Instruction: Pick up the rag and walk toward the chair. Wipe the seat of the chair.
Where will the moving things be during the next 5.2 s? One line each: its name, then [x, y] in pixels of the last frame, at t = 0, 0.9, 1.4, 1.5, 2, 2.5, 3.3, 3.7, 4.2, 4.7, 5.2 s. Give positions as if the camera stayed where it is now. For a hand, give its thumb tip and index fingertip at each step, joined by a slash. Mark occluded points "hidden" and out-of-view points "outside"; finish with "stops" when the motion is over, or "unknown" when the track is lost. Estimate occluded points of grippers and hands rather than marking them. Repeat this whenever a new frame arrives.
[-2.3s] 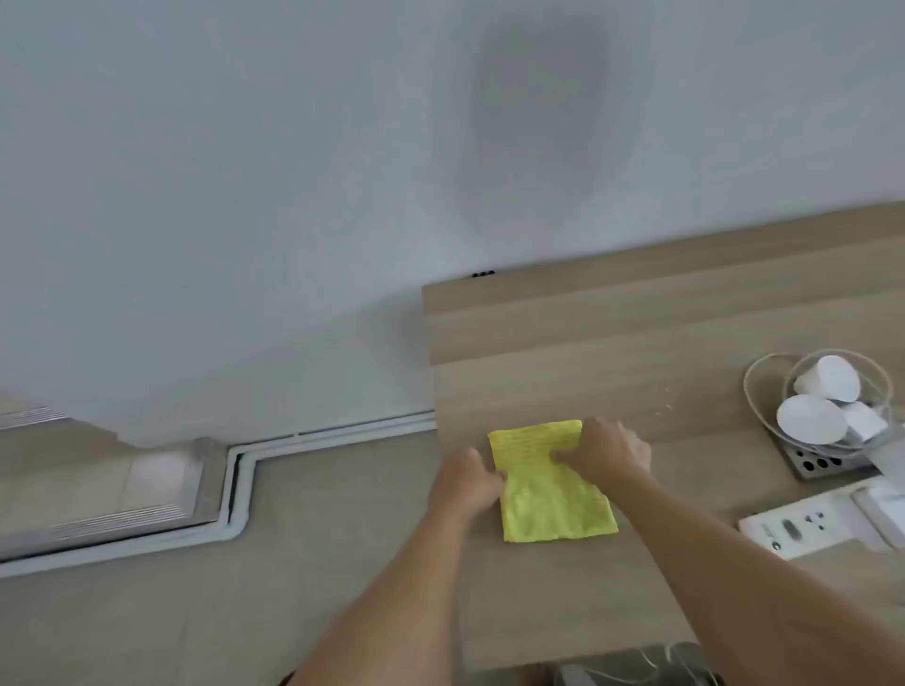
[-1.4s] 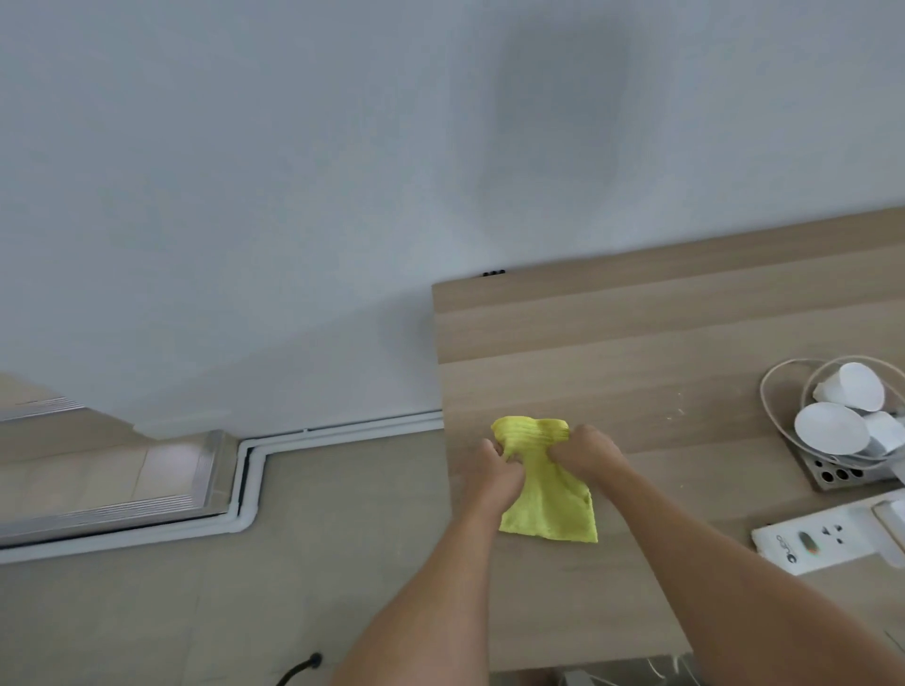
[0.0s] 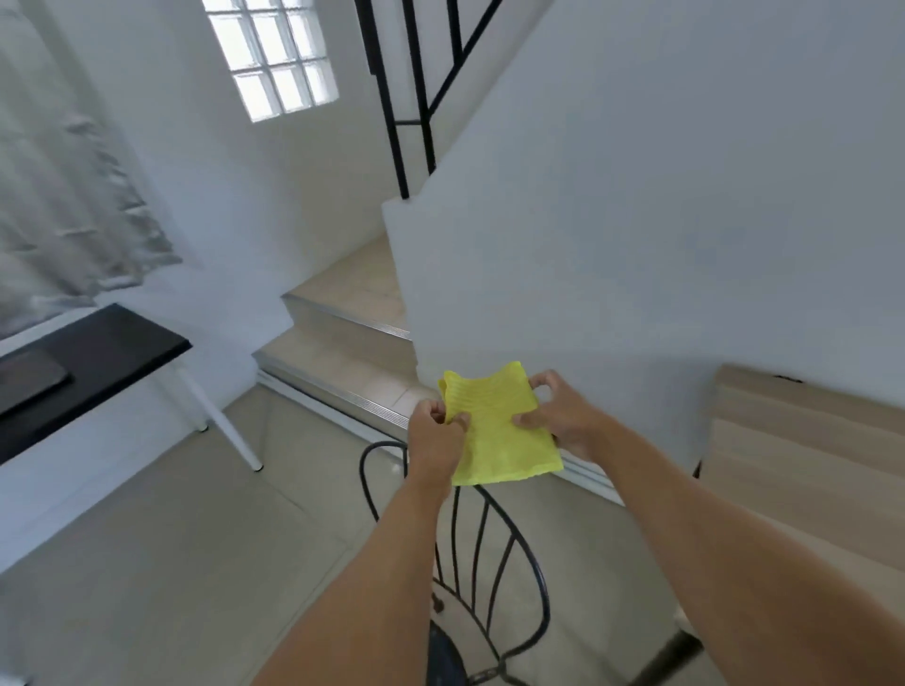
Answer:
yellow folded rag: [498, 426] [268, 583] [299, 666] [307, 682] outside outside outside outside outside outside outside
left hand: [463, 419]/[453, 416] [233, 618]/[231, 598] outside/[256, 682] outside outside outside outside outside outside outside outside
right hand: [512, 426]/[520, 394] [321, 561]/[283, 544] [348, 632]/[307, 613] [357, 644]/[315, 625] outside/[354, 667] outside/[371, 685] outside outside outside outside outside

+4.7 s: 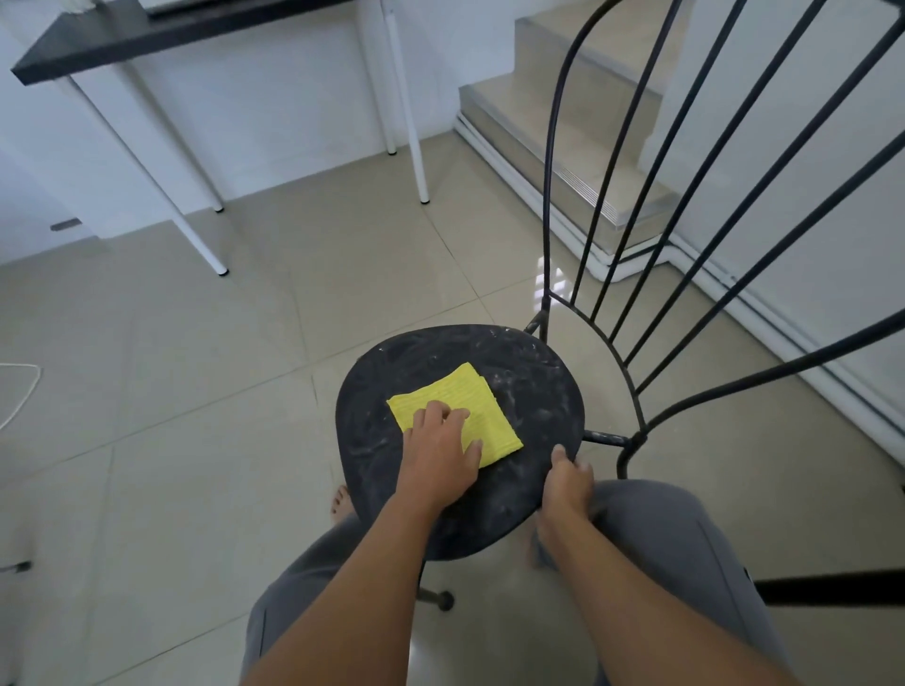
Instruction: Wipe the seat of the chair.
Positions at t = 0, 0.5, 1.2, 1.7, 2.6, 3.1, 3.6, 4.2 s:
yellow folded rag: [455, 419] [456, 418] [475, 419] [489, 382] [519, 381] [422, 369] [447, 403] [451, 358]
left hand: [479, 437]/[464, 407] [492, 411]/[479, 374] [515, 419]/[497, 377] [526, 381]/[509, 344] [564, 388]/[541, 349] [464, 362]/[440, 331] [483, 400]/[472, 366] [490, 350]/[464, 320]
right hand: [553, 447]/[549, 453] [585, 442]/[575, 445] [583, 444]/[575, 442] [580, 441]/[575, 440] [590, 429]/[573, 436] [589, 429]/[569, 435] [562, 453]/[551, 446] [563, 456]/[545, 452]

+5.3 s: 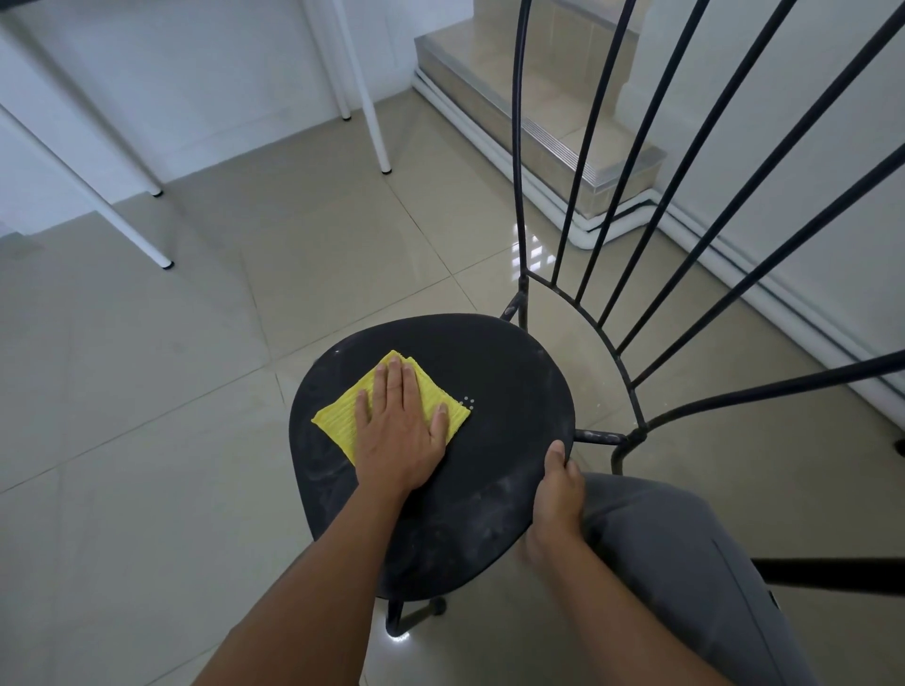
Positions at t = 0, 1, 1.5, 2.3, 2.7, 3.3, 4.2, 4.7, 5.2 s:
yellow folded rag: [390, 414] [393, 416] [485, 360] [458, 377] [406, 358] [381, 400] [441, 384] [435, 448] [432, 378]
left hand: [439, 402]/[402, 364] [442, 402]/[405, 364] [528, 357]/[500, 319] [501, 371]/[471, 335] [449, 348]/[416, 317] [427, 382]/[389, 348] [491, 380]/[450, 341] [489, 448]/[445, 400] [481, 375]/[439, 339]
right hand: [552, 442]/[541, 445] [560, 376]/[563, 385] [565, 372]/[564, 395] [564, 372]/[563, 392] [562, 370]/[562, 389] [559, 398]/[582, 394] [556, 447]/[539, 440] stops

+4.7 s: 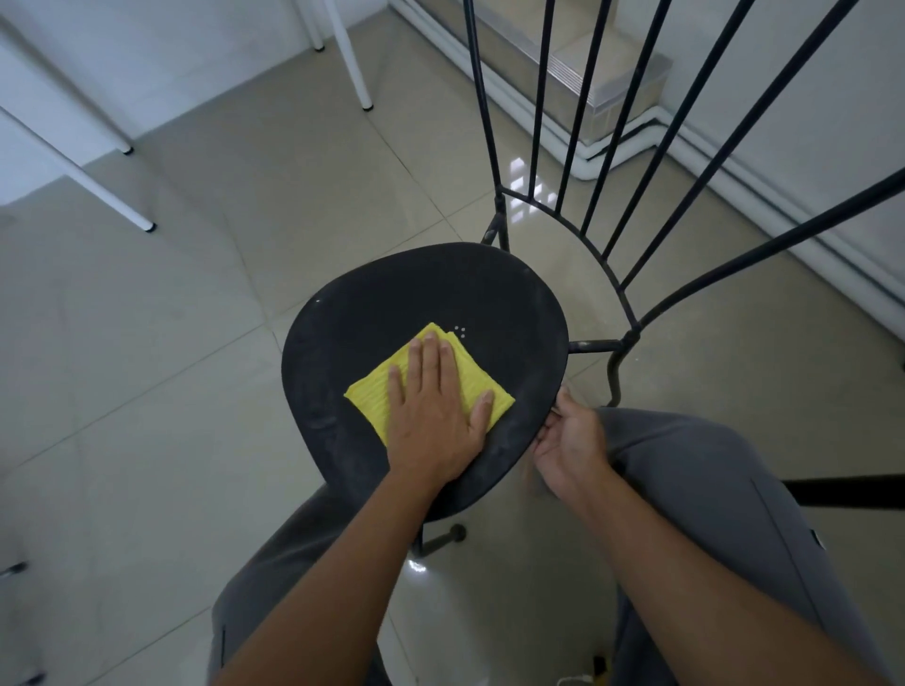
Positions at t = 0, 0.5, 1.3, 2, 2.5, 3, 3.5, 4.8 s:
yellow folded rag: [430, 393] [423, 323] [481, 339] [332, 403] [445, 439] [487, 310] [329, 353] [449, 361]
left hand: [484, 390]/[437, 344] [473, 316]/[428, 281] [534, 337]/[486, 297] [383, 381]/[332, 351] [503, 433]/[453, 383] [539, 310]/[496, 271] [377, 334]/[332, 307] [497, 357]/[458, 315]

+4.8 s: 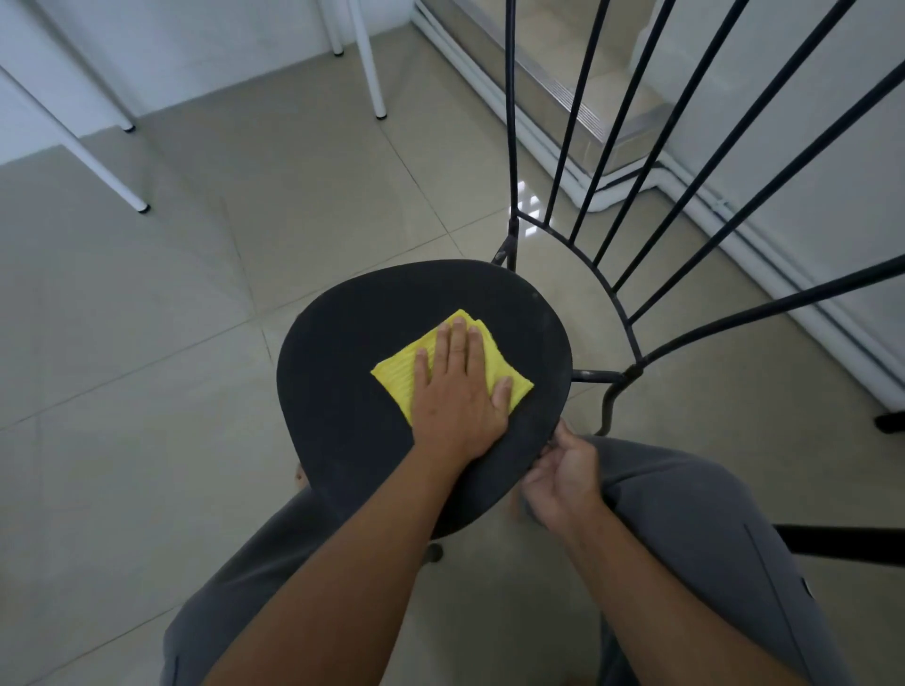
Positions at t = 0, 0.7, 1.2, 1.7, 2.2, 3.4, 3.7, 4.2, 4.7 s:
yellow folded rag: [452, 378] [431, 385] [463, 384] [448, 381] [456, 412] [333, 414] [414, 457] [485, 397] [471, 371]
left hand: [502, 379]/[465, 332] [479, 387]/[445, 343] [510, 387]/[479, 341] [495, 382]/[461, 338] [506, 418]/[475, 366] [384, 409]/[353, 366] [469, 463]/[439, 406] [537, 404]/[504, 353] [522, 363]/[481, 316]
right hand: [548, 416]/[535, 406] [547, 420]/[534, 410] [547, 416]/[526, 400] [548, 416]/[529, 404] [546, 419]/[521, 406] [546, 418]/[529, 404] [548, 418]/[529, 404] [548, 424]/[525, 413] [587, 373]/[584, 396]

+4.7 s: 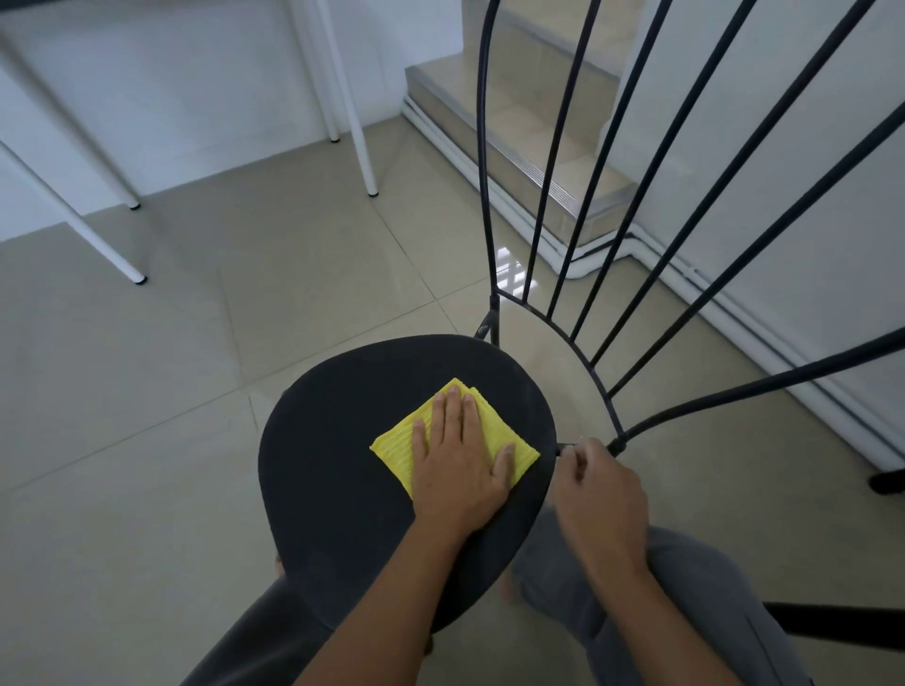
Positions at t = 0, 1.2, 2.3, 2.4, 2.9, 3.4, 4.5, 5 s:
yellow folded rag: [454, 448] [454, 383] [473, 364] [475, 360] [484, 355] [476, 357] [486, 352] [486, 354]
left hand: [505, 440]/[464, 391] [490, 357]/[462, 356] [505, 350]/[478, 344] [513, 345]/[471, 342] [499, 336]/[485, 341] [498, 348]/[484, 345] stops
right hand: [568, 451]/[566, 476] [539, 404]/[539, 425] [535, 396]/[535, 416] stops

